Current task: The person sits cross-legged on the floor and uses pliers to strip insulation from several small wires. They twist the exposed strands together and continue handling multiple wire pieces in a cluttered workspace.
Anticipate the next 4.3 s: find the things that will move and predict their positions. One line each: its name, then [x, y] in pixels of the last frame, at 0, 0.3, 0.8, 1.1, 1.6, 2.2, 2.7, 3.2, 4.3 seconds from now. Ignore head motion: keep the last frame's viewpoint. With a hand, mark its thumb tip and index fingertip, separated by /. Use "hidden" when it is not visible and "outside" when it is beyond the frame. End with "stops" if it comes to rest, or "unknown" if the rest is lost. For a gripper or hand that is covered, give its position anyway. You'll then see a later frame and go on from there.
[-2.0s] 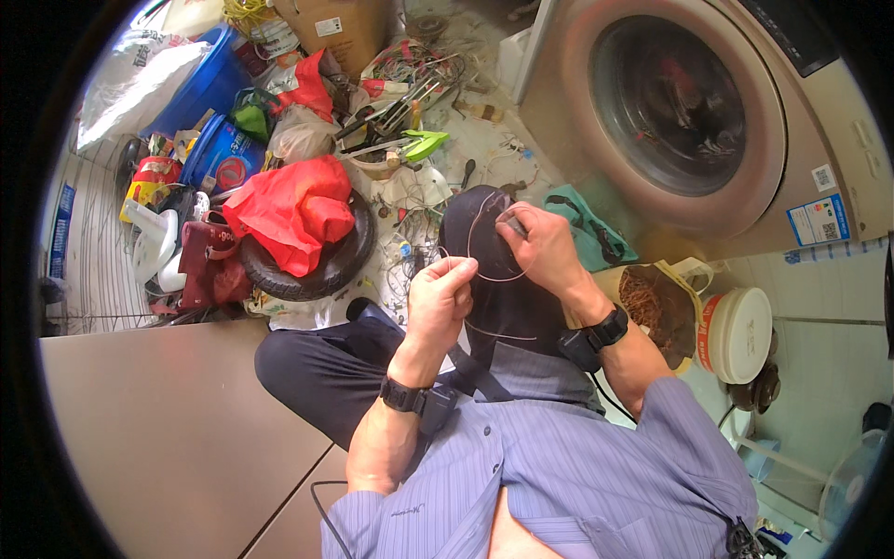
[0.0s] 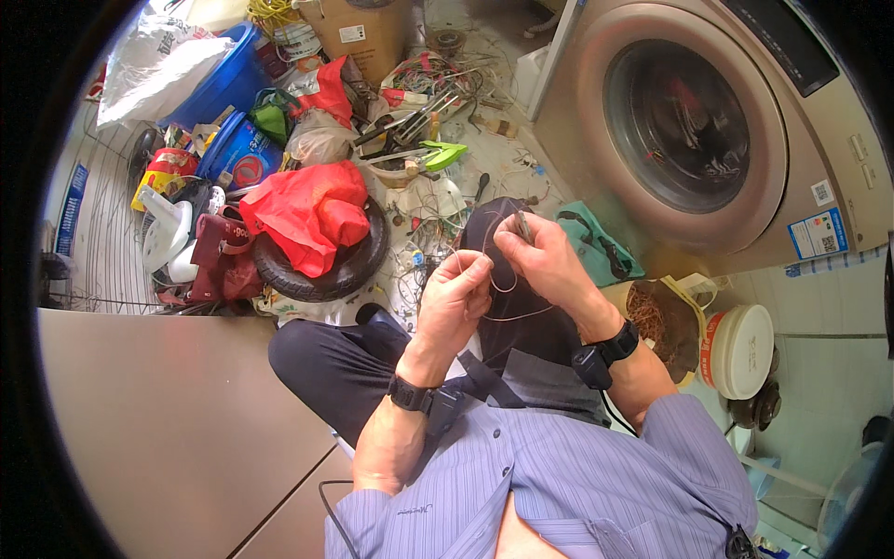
thin pink wires: [493, 277] [491, 272] [480, 280] [486, 270] [501, 244] [518, 250] [518, 254] [482, 229] [493, 242]
metal utility knife: [524, 228] [518, 233] [527, 239] [570, 255] [631, 269] [717, 309] [721, 332] [722, 331] [533, 240]
left hand: [479, 259]/[484, 260] [481, 254]/[485, 251] [458, 241]/[465, 241] [439, 237]/[450, 238] [439, 236]/[449, 235] [449, 233]/[457, 234] [447, 235]/[455, 235] [412, 229]/[419, 227] [442, 230]/[453, 229]
right hand: [499, 235]/[503, 244] [495, 243]/[495, 251] [504, 249]/[505, 257] [548, 239]/[549, 252] [646, 231]/[633, 233] [733, 281]/[727, 286] [727, 310]/[724, 314] [727, 310]/[723, 312] [526, 241]/[525, 225]

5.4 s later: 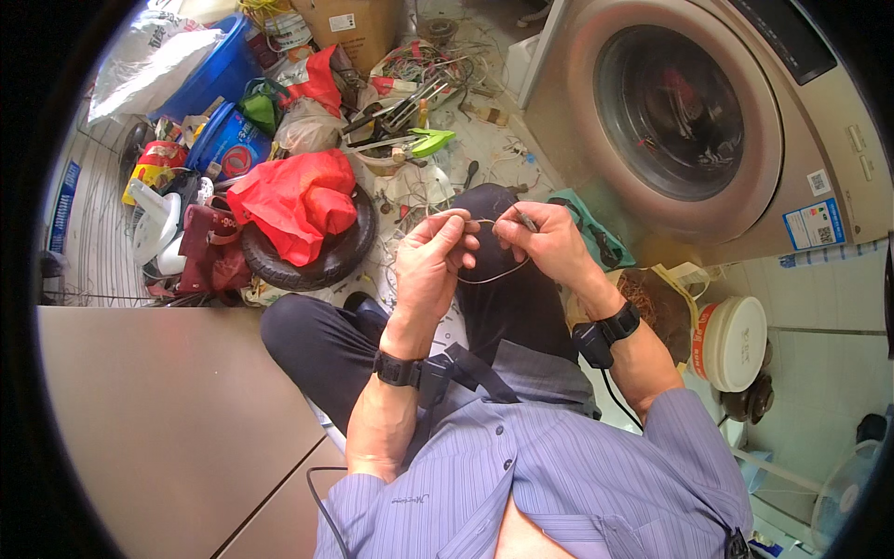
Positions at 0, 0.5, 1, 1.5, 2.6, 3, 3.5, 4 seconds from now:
thin pink wires: [479, 222] [480, 231] [479, 228] [493, 233] [496, 238] [489, 237] [478, 232] [477, 234]
metal utility knife: [528, 224] [518, 235] [527, 228] [521, 234] [534, 227] [596, 226] [681, 267] hidden
left hand: [451, 218]/[464, 213] [454, 220]/[466, 218] [451, 222]/[462, 225] [486, 235]/[491, 225] [481, 235]/[483, 234] [469, 236]/[469, 239] [450, 231]/[449, 236] [445, 228]/[443, 236]
right hand: [498, 227]/[497, 235] [494, 238]/[497, 240] [503, 228]/[506, 234] [501, 230]/[507, 225] [515, 218]/[518, 217] [589, 192]/[588, 207] [692, 236]/[688, 245] [691, 301]/[693, 301]

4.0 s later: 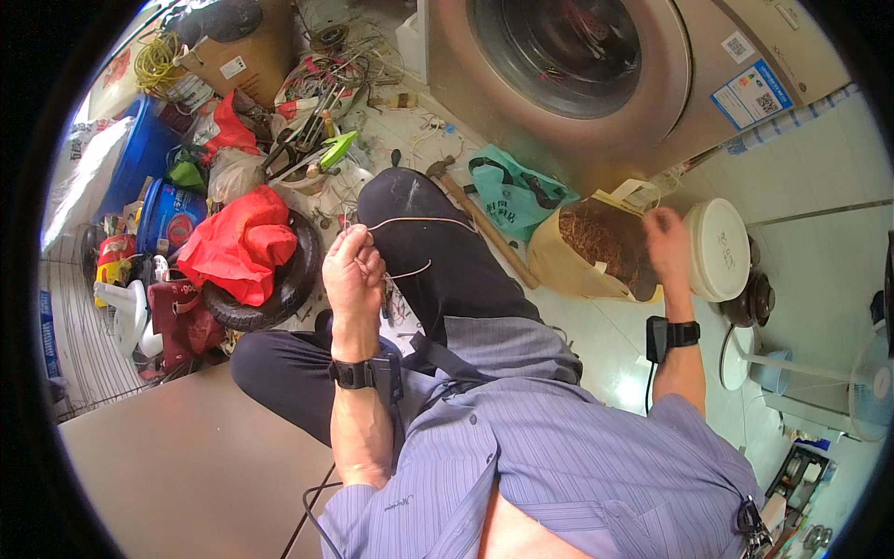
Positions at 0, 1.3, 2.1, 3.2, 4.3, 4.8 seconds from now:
thin pink wires: [391, 221] [375, 220] [377, 212] [370, 224] [373, 217] [377, 220]
metal utility knife: hidden [442, 245] [435, 209] [415, 220] [429, 215] [435, 214]
left hand: [360, 226]/[360, 235] [392, 232]/[395, 227] [390, 234]/[396, 230] [371, 225]/[385, 225] [379, 227]/[388, 219] [369, 224]/[385, 225]
right hand: [646, 219]/[649, 218] [426, 259]/[422, 248] [411, 219]/[418, 218] [395, 229]/[397, 213] [409, 220]/[405, 207] [412, 220]/[409, 209]

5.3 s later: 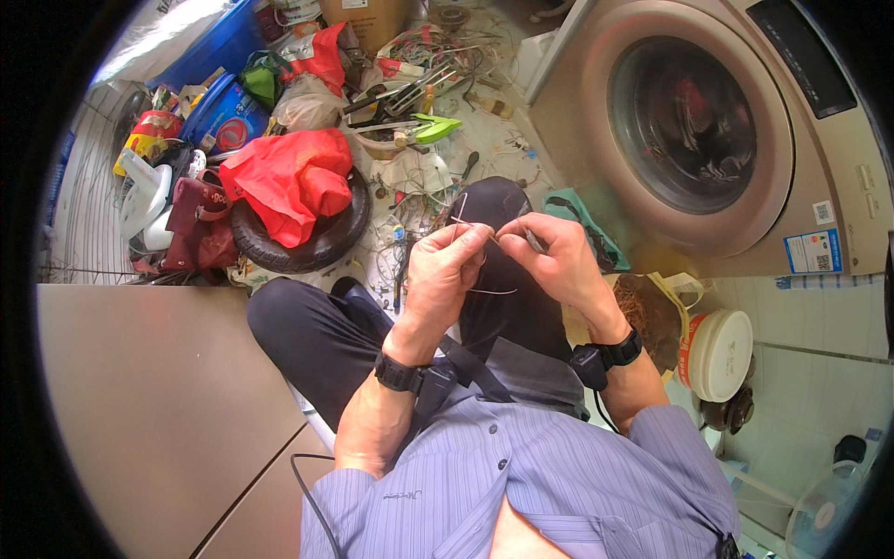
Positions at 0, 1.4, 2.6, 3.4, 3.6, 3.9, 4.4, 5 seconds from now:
thin pink wires: [472, 225] [485, 213] [472, 228] [492, 247] [497, 249] [497, 246] [461, 241] [470, 244]
metal utility knife: [535, 242] [544, 239] [531, 247] [651, 266] [637, 271] [614, 279] [520, 255] [511, 247]
left hand: [477, 229]/[484, 233] [482, 232]/[494, 234] [478, 230]/[481, 236] [473, 221]/[482, 232] [477, 223]/[487, 233] [480, 224]/[492, 235] [444, 218]/[455, 228] [445, 223]/[453, 234]
right hand: [504, 242]/[509, 236] [513, 242]/[509, 248] [501, 237]/[506, 232] [638, 255]/[640, 255] [658, 299]/[663, 295] [600, 274]/[604, 260] [501, 258]/[505, 252] [498, 238]/[502, 231]

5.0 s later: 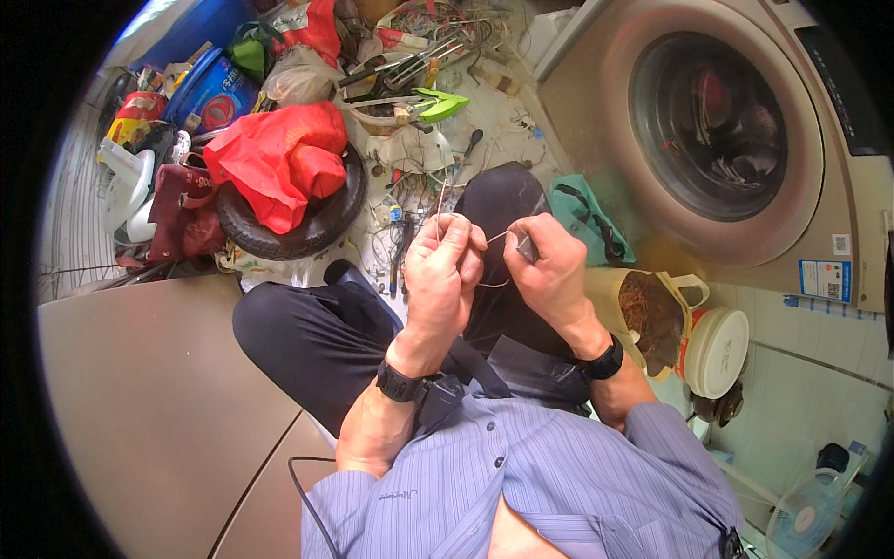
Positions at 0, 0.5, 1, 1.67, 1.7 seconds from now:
thin pink wires: [482, 243] [470, 236] [471, 255] [509, 244] [509, 243]
metal utility knife: [527, 247] [529, 250] [544, 233] [574, 198] [578, 197]
left hand: [455, 219]/[465, 232] [438, 212]/[449, 226] [467, 219]/[473, 228] [506, 249]/[509, 261] [506, 248]/[510, 260]
right hand: [513, 236]/[518, 230] [510, 245]/[518, 238] [512, 230]/[509, 217] [541, 186]/[540, 194] [543, 184]/[542, 191]

